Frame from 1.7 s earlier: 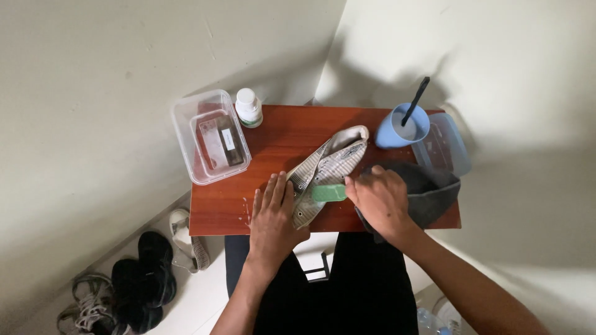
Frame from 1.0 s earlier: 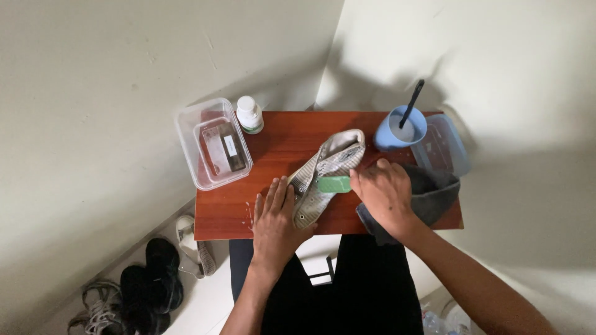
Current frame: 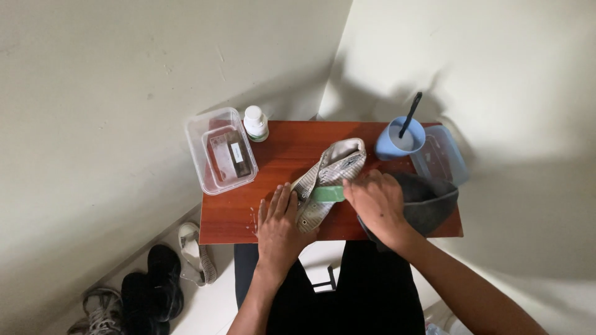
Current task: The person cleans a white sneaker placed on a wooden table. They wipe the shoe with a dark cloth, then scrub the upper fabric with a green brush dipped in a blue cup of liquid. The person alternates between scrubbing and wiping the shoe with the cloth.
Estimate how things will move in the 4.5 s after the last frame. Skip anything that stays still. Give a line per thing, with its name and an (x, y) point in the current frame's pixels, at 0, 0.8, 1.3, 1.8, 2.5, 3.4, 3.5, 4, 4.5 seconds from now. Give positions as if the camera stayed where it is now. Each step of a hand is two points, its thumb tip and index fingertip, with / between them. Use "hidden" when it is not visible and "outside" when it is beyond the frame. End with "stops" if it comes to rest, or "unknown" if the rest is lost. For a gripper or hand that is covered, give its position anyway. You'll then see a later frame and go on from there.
green scrub brush: (333, 194) (337, 198) (324, 200) (318, 204) (327, 198) (328, 191) (344, 186) (351, 189) (335, 197)
right hand: (346, 182)/(363, 197) (350, 189)/(368, 205) (331, 184)/(349, 203) (327, 188)/(344, 208) (336, 182)/(354, 203) (340, 173)/(353, 188) (355, 171)/(371, 189) (361, 176)/(378, 194) (344, 189)/(363, 202)

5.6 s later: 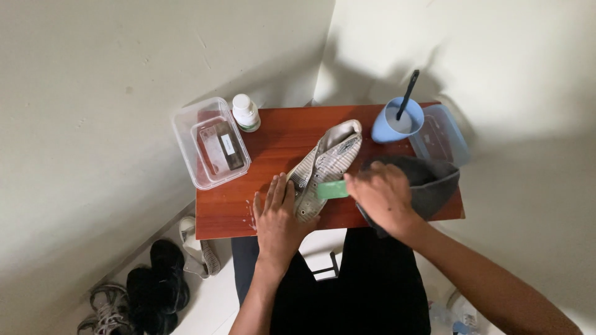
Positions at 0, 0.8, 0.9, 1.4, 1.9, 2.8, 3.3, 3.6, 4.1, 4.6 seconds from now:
green scrub brush: (337, 189) (329, 179) (346, 174) (341, 180) (316, 200) (318, 198) (324, 184) (320, 182) (321, 182) (331, 178)
right hand: (345, 177)/(366, 195) (336, 164)/(354, 177) (355, 160)/(374, 176) (352, 169)/(372, 192) (324, 188)/(345, 207) (325, 183)/(350, 203) (333, 167)/(353, 183) (326, 165)/(345, 179) (329, 166)/(348, 181) (339, 160)/(358, 174)

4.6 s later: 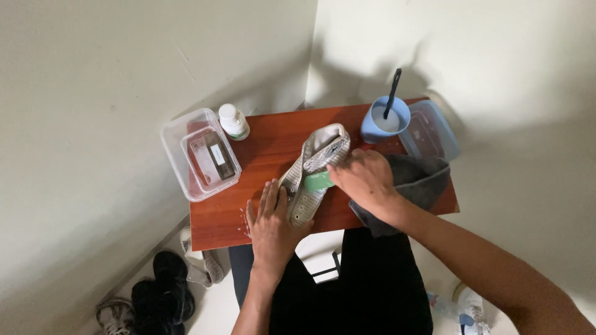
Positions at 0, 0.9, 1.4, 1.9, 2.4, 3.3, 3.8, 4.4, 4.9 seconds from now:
green scrub brush: (322, 181) (322, 188) (311, 203) (316, 201) (307, 191) (368, 161) (400, 127) (411, 126) (410, 121)
dark gray cloth: (412, 184) (412, 184) (412, 184) (412, 184) (412, 184) (412, 184) (412, 184) (410, 193) (396, 178)
left hand: (311, 225)/(285, 188) (313, 224)/(286, 189) (312, 223)/(286, 188) (312, 223)/(285, 188) (311, 224)/(284, 188) (360, 206)/(341, 171) (413, 181)/(402, 157) (396, 200)/(387, 192) (390, 218)/(389, 216)
right hand: (329, 162)/(349, 174) (325, 180)/(349, 193) (318, 190)/(343, 204) (321, 189)/(346, 201) (311, 175)/(331, 184) (378, 169)/(388, 160) (411, 129)/(410, 128) (410, 130)/(426, 104) (405, 217)/(402, 192)

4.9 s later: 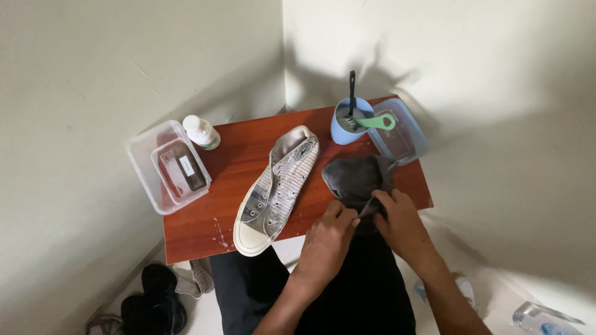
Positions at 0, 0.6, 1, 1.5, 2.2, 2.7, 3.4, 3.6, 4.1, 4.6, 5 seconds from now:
green scrub brush: (369, 122) (369, 122) (369, 122) (369, 122) (369, 122) (369, 122) (369, 122) (369, 122) (369, 122) (369, 122) (361, 131)
dark gray cloth: (359, 182) (326, 195) (326, 196) (327, 196) (324, 191) (322, 190) (326, 185) (329, 191) (358, 182) (356, 182) (379, 193)
left hand: (356, 223)/(355, 220) (273, 237)/(259, 219) (276, 232)/(268, 210) (287, 237)/(278, 215) (286, 242)/(277, 217) (292, 248)/(276, 219) (304, 246)/(286, 219) (335, 250)/(309, 213) (377, 227)/(370, 205) (366, 216)/(359, 206) (363, 170)/(356, 144)
right hand: (377, 218)/(373, 193) (277, 231)/(278, 197) (276, 230)/(273, 204) (289, 232)/(281, 210) (282, 237)/(278, 204) (281, 251)/(278, 213) (297, 225)/(282, 209) (351, 217)/(333, 190) (376, 215)/(382, 180) (377, 183)/(388, 153) (368, 129)/(364, 119)

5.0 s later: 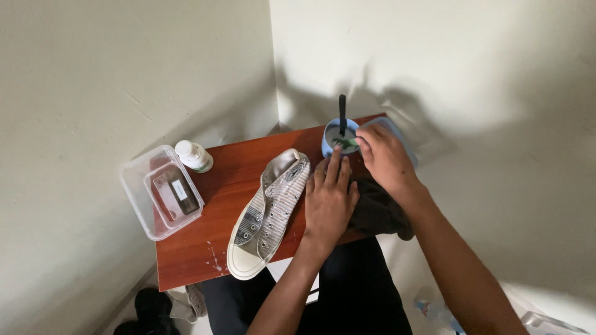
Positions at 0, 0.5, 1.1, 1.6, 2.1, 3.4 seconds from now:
green scrub brush: (350, 142) (365, 138) (359, 135) (384, 143) (385, 142) (407, 162)
dark gray cloth: (372, 207) (372, 207) (372, 207) (361, 195) stops
left hand: (354, 181)/(346, 156) (352, 179)/(346, 155) (351, 179)/(345, 154) (371, 186)/(368, 173) (381, 184)/(379, 169) (382, 188)/(380, 171)
right hand: (358, 140)/(354, 130) (388, 158)/(385, 144) (381, 156)/(378, 140) (402, 164)/(399, 152) (400, 161)/(399, 150) (428, 167)/(418, 166)

